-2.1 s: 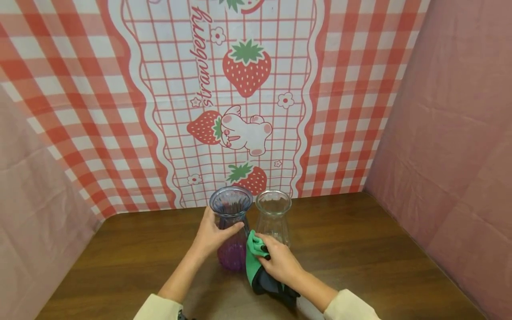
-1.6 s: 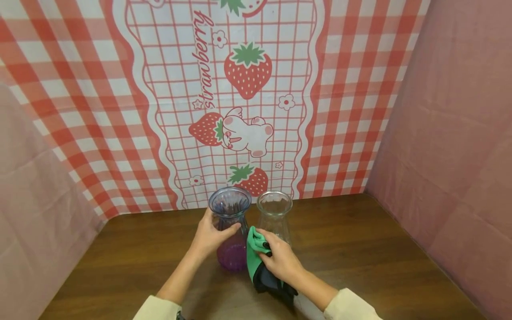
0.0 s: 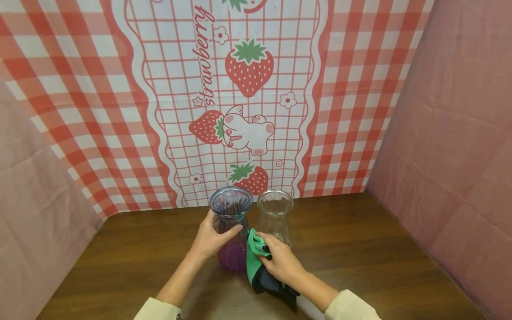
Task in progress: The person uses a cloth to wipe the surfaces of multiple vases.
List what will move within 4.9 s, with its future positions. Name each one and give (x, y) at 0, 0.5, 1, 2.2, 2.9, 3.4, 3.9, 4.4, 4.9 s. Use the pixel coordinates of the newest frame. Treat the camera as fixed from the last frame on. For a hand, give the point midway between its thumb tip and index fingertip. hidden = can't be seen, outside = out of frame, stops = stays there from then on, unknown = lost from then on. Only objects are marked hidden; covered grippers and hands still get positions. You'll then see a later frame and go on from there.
green and black cloth: (262, 268) (258, 252) (255, 250) (258, 255) (260, 259) (263, 264) (257, 250) (259, 259) (262, 265)
right hand: (261, 243) (259, 227) (256, 224) (259, 229) (260, 234) (262, 238) (259, 223) (259, 235) (261, 238)

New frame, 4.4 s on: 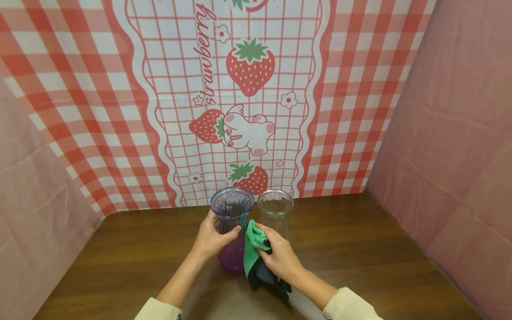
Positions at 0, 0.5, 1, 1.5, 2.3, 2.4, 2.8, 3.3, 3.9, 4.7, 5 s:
green and black cloth: (259, 260) (262, 265) (257, 248) (258, 253) (258, 251) (256, 248) (257, 250) (261, 261) (256, 250) (261, 264) (259, 258)
right hand: (259, 235) (261, 238) (260, 221) (259, 228) (260, 224) (259, 222) (258, 223) (260, 236) (257, 223) (260, 237) (259, 230)

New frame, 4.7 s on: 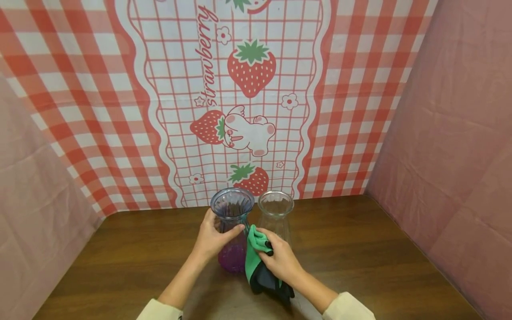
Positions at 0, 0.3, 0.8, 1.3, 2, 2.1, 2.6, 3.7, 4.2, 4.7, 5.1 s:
green and black cloth: (261, 265) (259, 259) (256, 252) (261, 263) (256, 251) (257, 252) (261, 265) (258, 255) (260, 264) (261, 263) (255, 253)
right hand: (261, 238) (260, 231) (258, 226) (261, 236) (257, 223) (258, 224) (260, 237) (258, 228) (260, 238) (259, 234) (255, 227)

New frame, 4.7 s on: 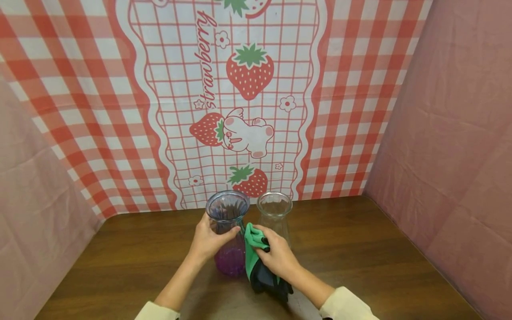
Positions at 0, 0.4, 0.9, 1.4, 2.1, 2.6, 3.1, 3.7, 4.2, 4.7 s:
green and black cloth: (260, 263) (254, 253) (261, 267) (258, 256) (258, 262) (260, 264) (253, 255) (260, 266) (254, 256) (260, 266)

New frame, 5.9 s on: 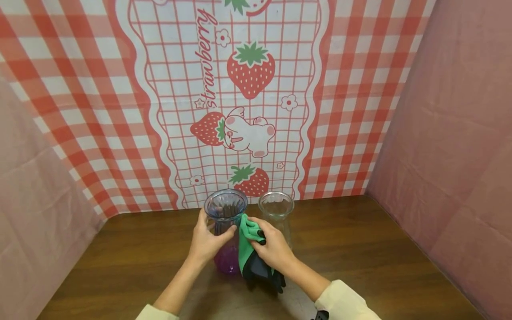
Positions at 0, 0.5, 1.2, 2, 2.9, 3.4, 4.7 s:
green and black cloth: (254, 253) (260, 267) (252, 251) (258, 266) (256, 262) (255, 259) (253, 252)
right hand: (254, 228) (257, 239) (252, 226) (256, 240) (255, 236) (254, 232) (253, 225)

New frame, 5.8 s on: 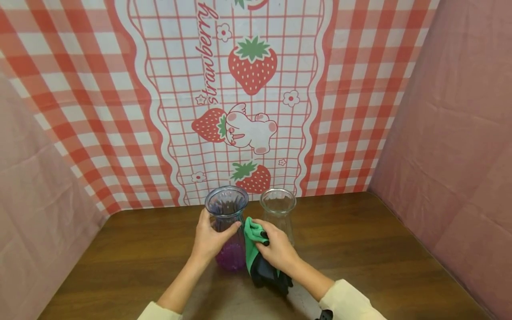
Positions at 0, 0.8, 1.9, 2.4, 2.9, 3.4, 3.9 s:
green and black cloth: (261, 256) (259, 254) (255, 250) (260, 258) (253, 244) (259, 261) (254, 245)
right hand: (258, 229) (256, 227) (254, 225) (257, 232) (253, 217) (256, 236) (254, 220)

